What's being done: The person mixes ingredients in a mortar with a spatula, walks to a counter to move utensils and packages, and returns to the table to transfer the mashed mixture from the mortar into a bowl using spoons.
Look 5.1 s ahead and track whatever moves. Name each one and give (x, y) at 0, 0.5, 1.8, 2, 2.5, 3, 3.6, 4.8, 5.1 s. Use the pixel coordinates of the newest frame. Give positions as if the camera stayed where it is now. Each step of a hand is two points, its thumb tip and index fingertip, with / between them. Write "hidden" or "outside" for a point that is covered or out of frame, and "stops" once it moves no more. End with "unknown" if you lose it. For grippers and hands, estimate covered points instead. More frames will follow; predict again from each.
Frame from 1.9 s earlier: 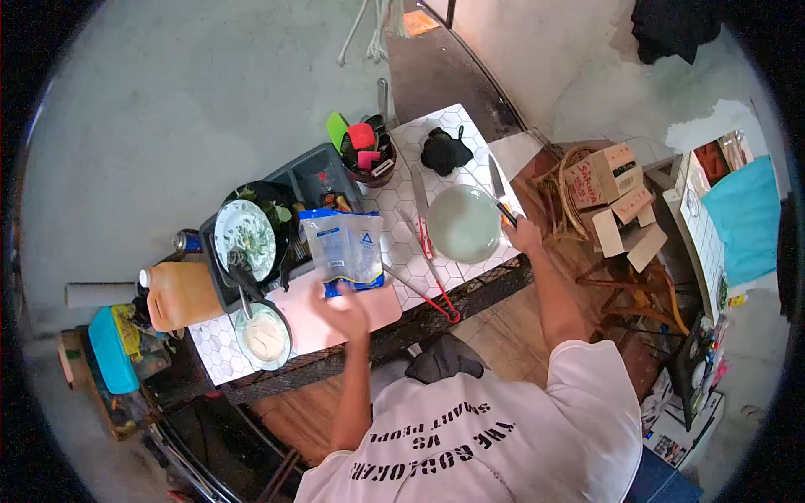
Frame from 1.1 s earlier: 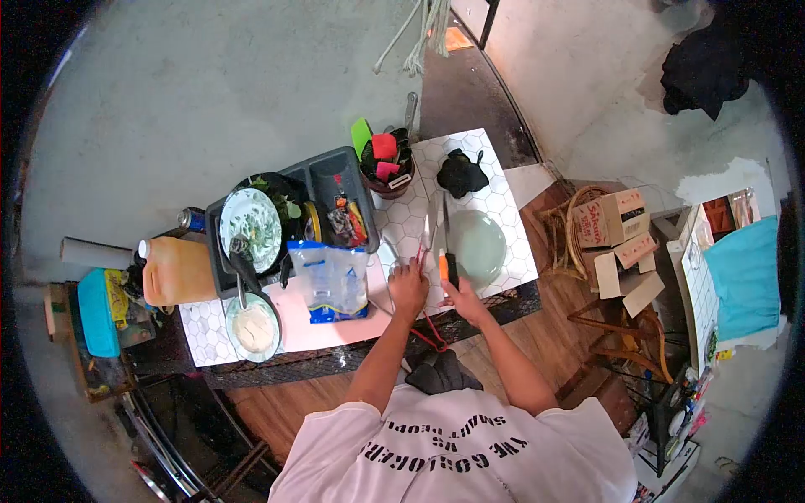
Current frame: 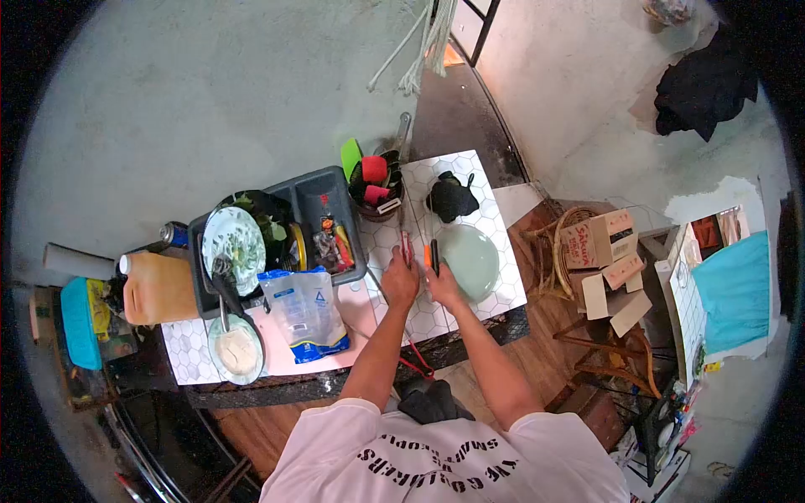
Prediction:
clear and blue plastic bag: (304, 313) (304, 313) (310, 318) (283, 311) (284, 205) (327, 209) (327, 209) hidden hidden
knife with orange and black handle: (433, 244) (413, 217) (412, 225) (412, 225) (412, 225) (412, 225) (412, 225) hidden hidden
metal tongs with red handles: (402, 342) (402, 342) (382, 301) (384, 300) (394, 311) (389, 310) (389, 310) hidden hidden
left hand: (414, 260)/(398, 249) (415, 246)/(403, 238) (291, 341)/(292, 343) (282, 350)/(281, 347) (276, 250)/(272, 248) (368, 356)/(364, 363) (260, 437)/(247, 428) outside outside
right hand: (425, 266)/(428, 268) (414, 237)/(425, 233) (395, 321)/(402, 303) (386, 312)/(399, 289) (405, 341)/(417, 316) (413, 351)/(416, 337) (287, 400)/(289, 410) outside outside

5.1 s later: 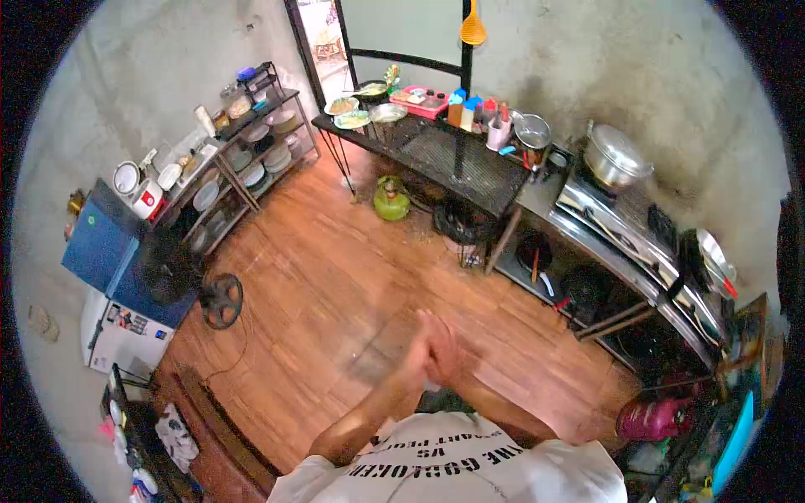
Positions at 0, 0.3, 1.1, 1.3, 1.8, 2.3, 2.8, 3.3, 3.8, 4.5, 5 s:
green patterned plate of brown mash: (342, 107) (342, 107) (342, 107) (342, 107) (344, 109) (339, 110) (359, 113) (412, 132) (423, 129) stops
green patterned plate of pale food pieces: (352, 119) (352, 119) (352, 119) (352, 119) (355, 126) (342, 114) (358, 119) (420, 141) (438, 136) stops
left hand: (421, 315)/(439, 314) (387, 246)/(380, 222) (301, 141)/(305, 148) (302, 128)/(306, 132) (330, 114)/(329, 116) (326, 112)/(328, 113) (349, 117)/(353, 119) (402, 136)/(406, 139) (415, 137)/(417, 141) (357, 105)/(351, 110) (329, 95)/(329, 97)
right hand: (429, 335)/(423, 311) (371, 215)/(352, 222) (348, 151)/(348, 156) (350, 133)/(358, 138) (356, 141)/(364, 141) (337, 130)/(344, 131) (349, 138)/(357, 139) (415, 161)/(425, 164) (439, 153)/(445, 155) (381, 124)/(390, 130) (372, 119)/(378, 123)

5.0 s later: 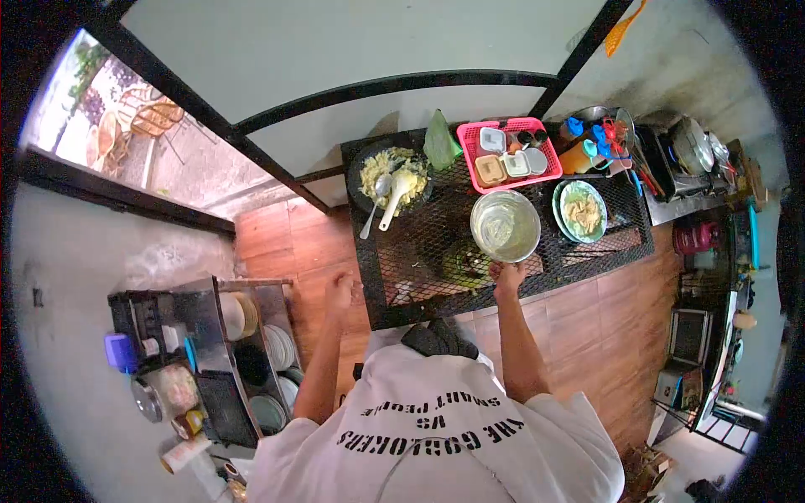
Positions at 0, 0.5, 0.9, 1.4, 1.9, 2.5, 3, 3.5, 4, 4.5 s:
steel mixing bowl: (506, 226) (421, 252) (408, 253) stops
metal spoon: (376, 204) (377, 202) (369, 194) (349, 177) (356, 176) (358, 187) stops
cream plastic rice paddle: (396, 195) (396, 195) (397, 191) (406, 182) (427, 172) stops
left hand: (352, 275)/(354, 276) (368, 228)/(367, 235) (355, 211)/(354, 218) (333, 197)/(333, 202) (340, 200)/(343, 202) (343, 215)/(346, 218) stops
right hand: (502, 257)/(509, 252) (442, 286)/(449, 280) (383, 226)/(394, 224) (401, 207)/(415, 188) (441, 186)/(441, 178) (449, 182)/(440, 194) (415, 242)/(417, 236) (422, 238)/(426, 233) (404, 235)/(411, 234) (418, 224)/(421, 224)

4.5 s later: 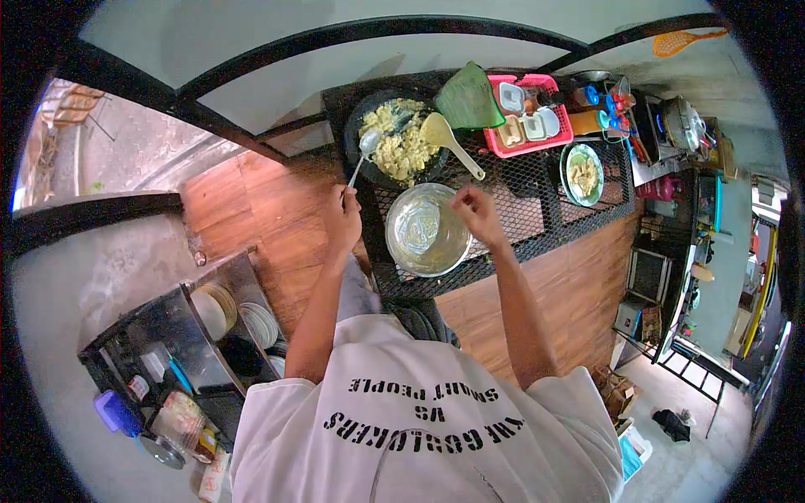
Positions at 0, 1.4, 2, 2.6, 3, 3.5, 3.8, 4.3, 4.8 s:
metal spoon: (362, 156) (357, 156) (352, 153) (346, 132) (352, 127) stops
cream plastic rice paddle: (447, 140) (447, 140) (440, 137) (417, 121) (393, 104) (398, 141) (388, 110) (392, 118) (382, 117)
left hand: (348, 190)/(352, 193) (340, 191)/(345, 195) (333, 192)/(338, 195) (334, 175)/(343, 177) (338, 171)/(347, 172) (337, 167)/(345, 167) stops
right hand: (452, 205)/(454, 204) (439, 232)/(433, 212) (451, 163)/(464, 154) (451, 142)/(446, 124) (426, 118)/(415, 99) (442, 141)/(422, 128) (418, 116)/(403, 101) (419, 126)/(410, 117) (403, 130)/(392, 120)

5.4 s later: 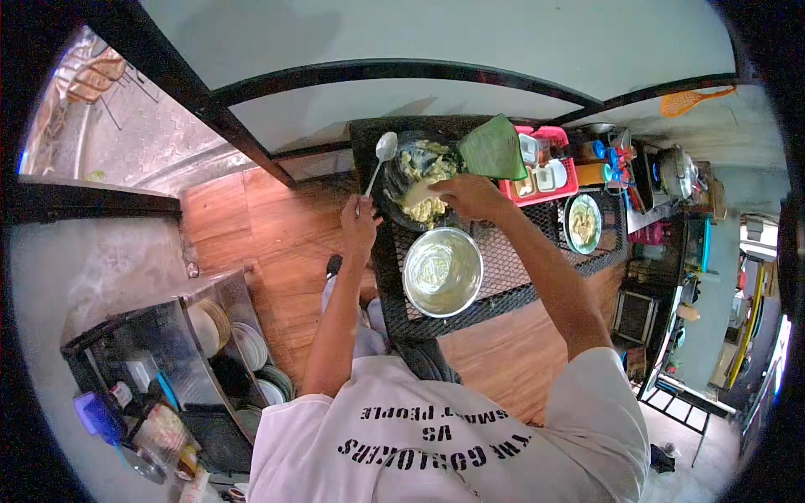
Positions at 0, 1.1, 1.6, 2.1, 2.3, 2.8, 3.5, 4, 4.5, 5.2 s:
metal spoon: (380, 161) (396, 164) (390, 172) stops
cream plastic rice paddle: (423, 192) (440, 176) (435, 189) (427, 195) (430, 198) (439, 221) (446, 276) (456, 201) (444, 189) (444, 231)
left hand: (361, 198)/(367, 203) (368, 180)/(357, 182) (420, 297)/(403, 273) (409, 297)/(408, 288) (405, 291)/(406, 284) (408, 293)/(409, 284) (408, 294)/(405, 284) (408, 293)/(403, 280) (407, 295)/(406, 285) (412, 294)/(411, 282)
right hand: (442, 196)/(429, 186) (466, 188)/(460, 177) (476, 196)/(457, 180) (465, 203)/(449, 189) (465, 207)/(450, 193) (476, 228)/(457, 214) (483, 291)/(470, 274) (490, 225)/(481, 209) (475, 201)/(460, 184) (473, 251)/(466, 237)

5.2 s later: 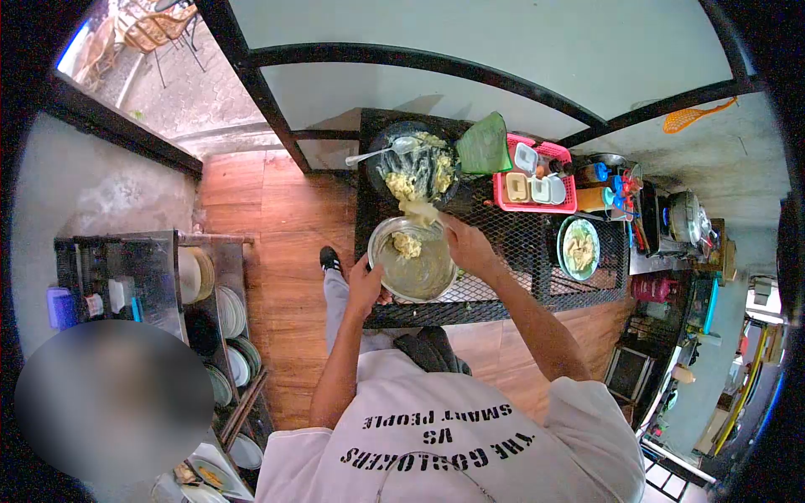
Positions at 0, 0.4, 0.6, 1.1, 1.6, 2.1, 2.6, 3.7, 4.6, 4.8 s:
cream plastic rice paddle: (424, 211) (420, 250) (420, 257) (417, 256) (438, 232) (403, 174) (422, 208) (426, 272) (441, 178) (431, 191)
right hand: (448, 233)/(444, 220) (452, 275)/(447, 259) (452, 281)/(446, 266) (450, 284)/(444, 265) (467, 257)/(459, 244) (427, 183)/(417, 169) (448, 228)/(441, 210) (452, 291)/(444, 271) (461, 189)/(454, 177) (455, 202)/(450, 192)

